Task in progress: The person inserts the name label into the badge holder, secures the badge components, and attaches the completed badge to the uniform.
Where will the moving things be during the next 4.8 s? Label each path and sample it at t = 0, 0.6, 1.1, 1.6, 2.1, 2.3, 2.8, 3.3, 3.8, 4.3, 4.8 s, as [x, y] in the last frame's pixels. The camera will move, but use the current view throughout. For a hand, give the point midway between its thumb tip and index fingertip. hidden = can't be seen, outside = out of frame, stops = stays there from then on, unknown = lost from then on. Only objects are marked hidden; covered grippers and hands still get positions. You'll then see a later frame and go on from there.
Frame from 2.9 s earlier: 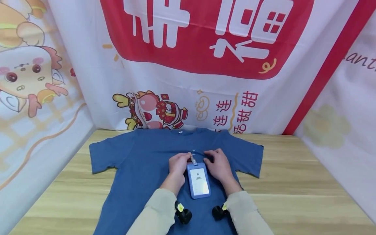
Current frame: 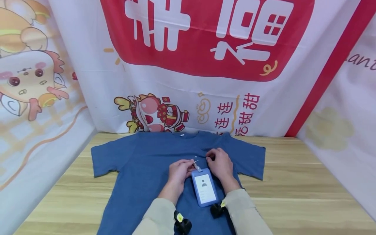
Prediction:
left hand: [191, 160] [192, 156] [193, 155] [194, 154] [195, 154] [195, 154] [195, 154] [195, 154] [196, 152] [194, 154] [194, 156]

